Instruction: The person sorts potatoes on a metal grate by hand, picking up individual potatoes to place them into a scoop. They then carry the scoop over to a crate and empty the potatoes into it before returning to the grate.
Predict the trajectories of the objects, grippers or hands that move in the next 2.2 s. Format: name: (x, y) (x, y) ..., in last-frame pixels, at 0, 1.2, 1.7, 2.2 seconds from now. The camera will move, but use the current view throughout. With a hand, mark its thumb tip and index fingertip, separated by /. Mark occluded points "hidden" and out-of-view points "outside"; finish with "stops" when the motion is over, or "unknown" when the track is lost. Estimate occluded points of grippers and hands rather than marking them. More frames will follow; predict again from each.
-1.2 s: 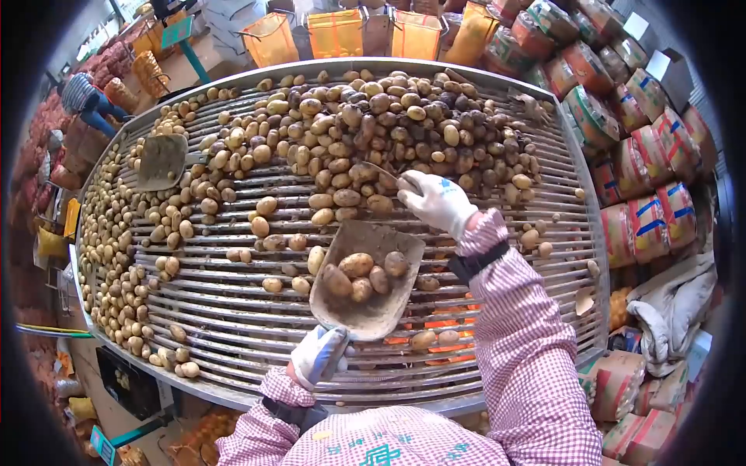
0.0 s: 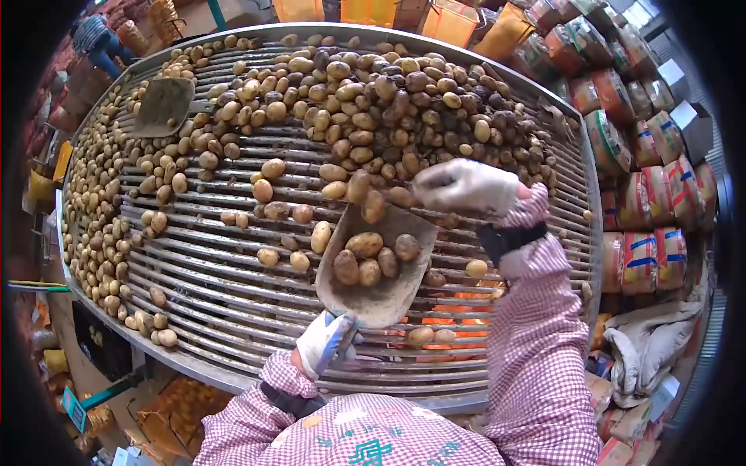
metal scoop: (375, 263) (367, 274) (347, 298) (349, 303)
bunch of potatoes: (373, 259) (369, 280) (348, 307) (349, 310)
large oval potato: (373, 207) (362, 236) (335, 257) (334, 261)
tan potato: (401, 196) (401, 196) (401, 196) (379, 223)
left hand: (351, 312)/(357, 330) (340, 328)/(343, 338) (309, 361)/(319, 368) (309, 369)/(314, 366)
right hand: (429, 203)/(417, 191) (468, 219)/(466, 204) (430, 237)/(425, 217) (437, 244)/(432, 227)

